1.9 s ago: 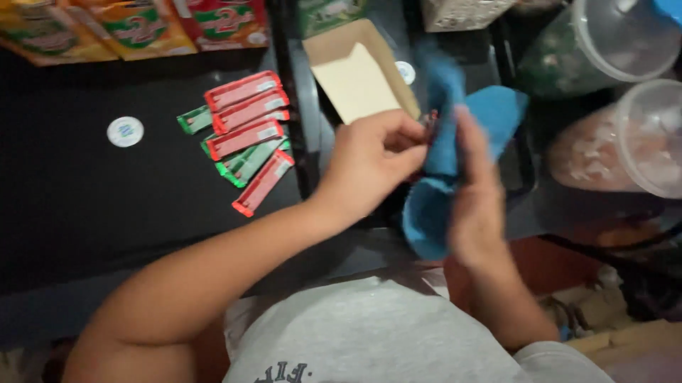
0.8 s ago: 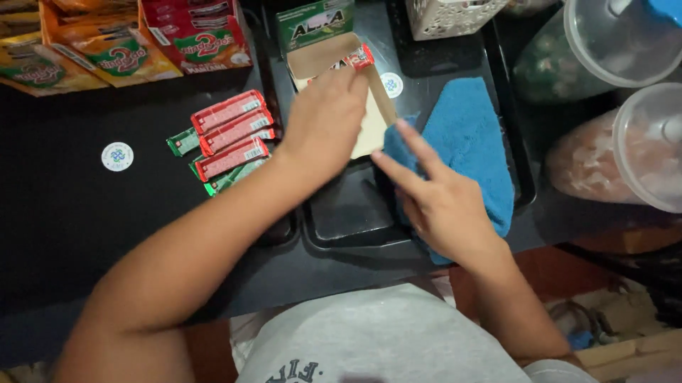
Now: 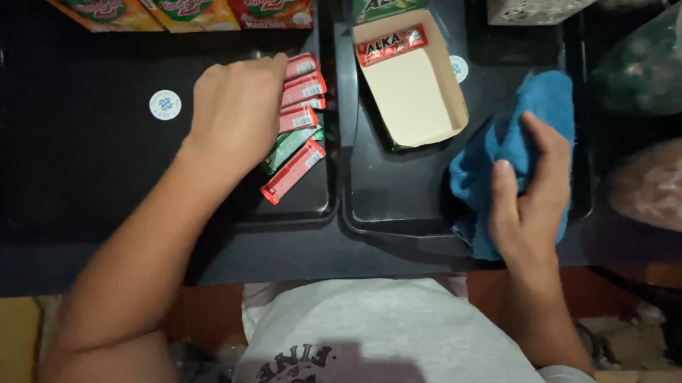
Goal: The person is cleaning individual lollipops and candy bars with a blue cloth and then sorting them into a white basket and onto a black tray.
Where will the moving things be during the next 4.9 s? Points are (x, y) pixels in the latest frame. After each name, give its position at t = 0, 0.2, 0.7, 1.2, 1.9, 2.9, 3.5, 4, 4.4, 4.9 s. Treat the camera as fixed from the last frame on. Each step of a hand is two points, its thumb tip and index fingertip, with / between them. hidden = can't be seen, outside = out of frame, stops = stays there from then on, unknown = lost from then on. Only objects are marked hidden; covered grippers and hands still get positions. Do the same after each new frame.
blue cloth: (511, 154) (518, 157) (540, 146) (530, 161) (530, 159) (525, 152) (527, 157) (524, 164) (532, 177) (529, 166)
red Alka candy pack: (296, 67) (299, 59) (464, 206) (496, 135) (438, 64) (429, 64) stops
red Alka candy pack: (302, 89) (302, 89) (302, 89) (302, 89) (302, 89) hidden (336, 60) (429, 126) (508, 182) (439, 67)
left hand: (258, 95)/(272, 83) (269, 82)/(270, 77) (468, 190)/(471, 193) (483, 177)/(486, 149) (410, 69)/(417, 61) (292, 71)/(315, 65) (334, 80)/(332, 64) (478, 186)/(483, 197) (490, 168)/(522, 155) (421, 87)/(411, 79)
right hand: (506, 160)/(527, 117) (515, 160)/(540, 117) (478, 214)/(472, 166) (516, 218)/(547, 147) (461, 185)/(470, 176) (464, 179)/(470, 135) (568, 176)/(584, 163) (476, 195)/(479, 207) (519, 197)/(519, 191) (549, 172)/(517, 175)

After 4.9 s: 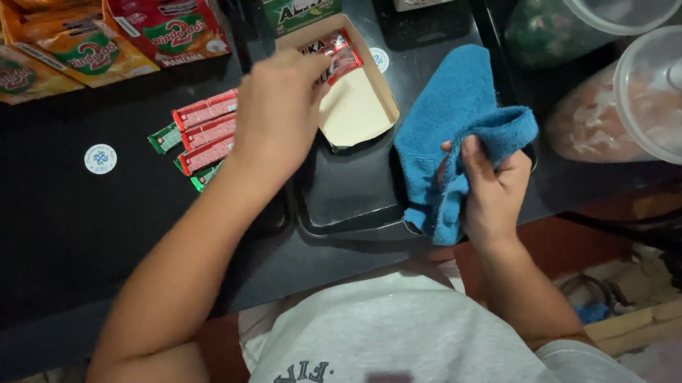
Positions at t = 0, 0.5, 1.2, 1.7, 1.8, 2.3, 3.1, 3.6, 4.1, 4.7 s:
blue cloth: (453, 138) (447, 135) (439, 136) (437, 140) (442, 141) (443, 137) (443, 135) (443, 136) (438, 138) (450, 136)
red Alka candy pack: (341, 66) (350, 84) (345, 79) stops
red Alka candy pack: (206, 155) (206, 155) (243, 157) (268, 159) (333, 147) (401, 148) (351, 102) stops
red Alka candy pack: (210, 131) (210, 131) (210, 131) (210, 131) (210, 131) (210, 131) (210, 131) (210, 131) (233, 97) (426, 152)
left hand: (335, 88)/(324, 83) (339, 115)/(330, 129) (209, 126)/(225, 126) (254, 140)/(268, 141) (323, 129)/(326, 126) (394, 145)/(398, 143) (339, 131)/(332, 105) (213, 102)/(225, 99) (233, 91)/(241, 91) (414, 142)/(425, 144)
right hand: (469, 140)/(448, 149) (390, 190)/(383, 175) (415, 157)/(402, 149) (461, 141)/(452, 157) (457, 150)/(444, 160) (403, 178)/(395, 189) (443, 143)/(425, 164) (450, 148)/(442, 136) (446, 145)/(430, 132) (408, 177)/(420, 194)

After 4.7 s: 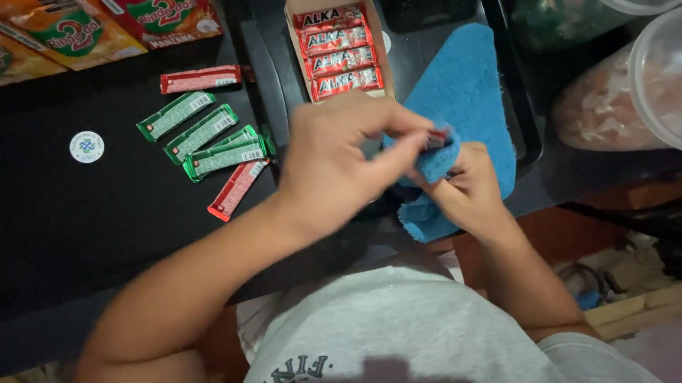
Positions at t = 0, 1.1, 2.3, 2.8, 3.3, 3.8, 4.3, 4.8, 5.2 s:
blue cloth: (456, 122) (449, 125) (450, 124) (457, 121) (464, 118) (452, 119) (461, 123) (466, 118) (471, 119)
red Alka candy pack: (435, 138) (362, 108) stops
red Alka candy pack: (200, 80) (229, 76) (369, 92) (339, 20) (340, 12) (332, 21) stops
red Alka candy pack: (237, 188) (237, 188) (237, 188) (237, 188) (244, 181) (251, 174) (410, 146) (406, 164) (385, 133)
left hand: (421, 127)/(433, 130) (190, 80)/(200, 69) (334, 79)/(361, 63) (307, 33)/(311, 19) (337, 64)/(337, 23) (247, 199)/(224, 186) (378, 172)/(380, 161) (412, 169)/(400, 166) (363, 106)/(361, 108)
right hand: (412, 166)/(424, 183) (469, 128)/(436, 106) (448, 140)/(436, 183) (431, 144)/(445, 179) (384, 169)/(404, 176) (391, 161)/(376, 149) (431, 160)/(390, 126) (400, 173)/(421, 185) (413, 157)/(434, 183)

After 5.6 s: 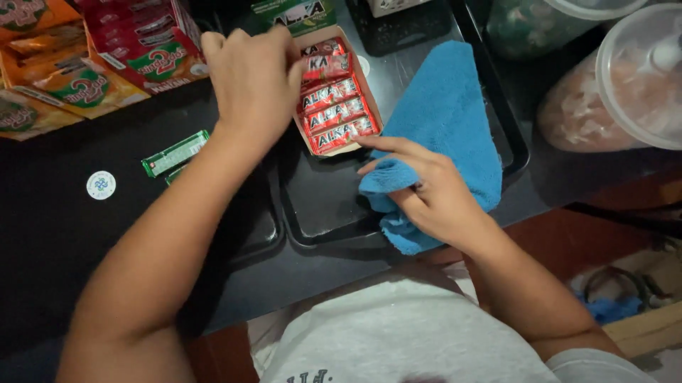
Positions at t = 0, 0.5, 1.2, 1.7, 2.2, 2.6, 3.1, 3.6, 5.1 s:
blue cloth: (442, 138) (432, 139) (424, 142) (435, 141) (425, 147) (432, 141) (420, 142) stops
green Alka candy pack: hidden hidden (270, 156) (371, 174) (331, 89) (335, 93) (319, 94) stops
green Alka candy pack: (205, 190) (205, 190) (205, 190) (205, 190) (205, 190) (205, 190) (232, 173) (228, 167) (314, 120)
left hand: (302, 62)/(292, 59) (281, 100)/(284, 81) (264, 156)/(268, 146) (373, 160)/(372, 169) (301, 93)/(311, 83) (318, 124)/(331, 110) (228, 175)/(216, 152) (242, 138)/(239, 140) (227, 140)/(222, 123)
right hand: (379, 176)/(361, 176) (372, 183)/(352, 174) (391, 172)/(370, 154) (382, 185)/(394, 198) (416, 155)/(397, 178) (369, 182)/(393, 203) (376, 177)/(359, 148) (389, 175)/(366, 148) (401, 164)/(384, 146)

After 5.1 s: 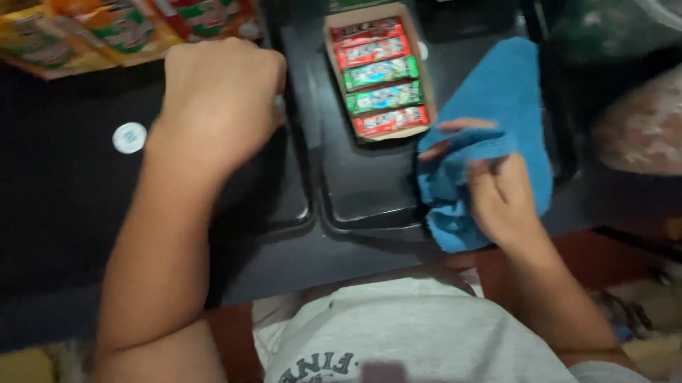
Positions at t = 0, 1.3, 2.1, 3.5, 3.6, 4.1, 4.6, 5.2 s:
blue cloth: (488, 138) (486, 133) (485, 134) (484, 135) (490, 137) (514, 132) (499, 135) (494, 135)
green Alka candy pack: hidden (445, 140) (427, 125) (406, 115) stops
green Alka candy pack: (220, 114) (220, 114) (220, 114) (239, 117) (287, 107) (366, 123) (442, 138) (442, 160)
left hand: (275, 107)/(270, 89) (436, 130)/(442, 126) (404, 124)/(417, 119) (248, 122)/(258, 97) (274, 133)/(303, 117) (454, 154)/(481, 160) (416, 127)/(438, 120) (434, 163)/(434, 158)
right hand: (471, 154)/(445, 134) (453, 175)/(435, 192) (489, 148)/(488, 180) (469, 143)/(463, 140) (465, 150)/(449, 140) (451, 178)/(440, 170) (461, 170)/(454, 162) (470, 164)/(489, 191)

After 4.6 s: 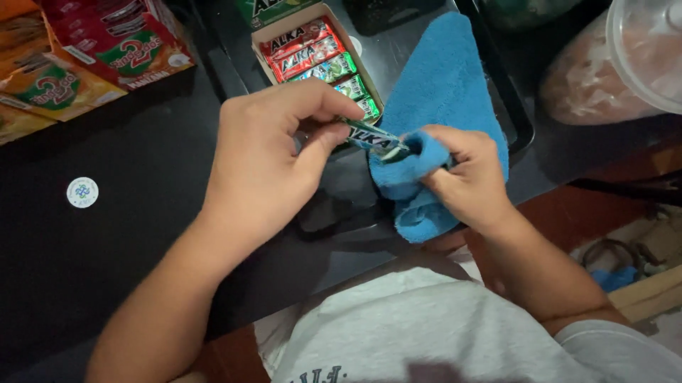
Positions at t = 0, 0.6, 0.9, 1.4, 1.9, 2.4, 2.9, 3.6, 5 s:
blue cloth: (439, 119) (437, 120) (441, 117) (440, 115) (425, 123) stops
cardboard Alka display box: (317, 66) (317, 66) (317, 66) (317, 66) (312, 68) outside outside outside outside
green Alka candy pack: (373, 138) (386, 157) (311, 20) (291, 33) (291, 33) hidden hidden hidden hidden
left hand: (343, 133)/(361, 124) (377, 162)/(376, 157) (298, 29)/(295, 31) (327, 84)/(326, 80) (328, 128)/(323, 124) (297, 24)/(300, 31) (298, 45)/(306, 50) (300, 46)/(312, 50) (299, 93)/(296, 42)
right hand: (407, 163)/(402, 154) (418, 154)/(443, 176) (383, 162)/(374, 157) (396, 156)/(393, 103) (415, 154)/(421, 135) (427, 142)/(429, 136) (426, 141)/(428, 137) (425, 139)/(426, 138) (426, 173)/(417, 133)

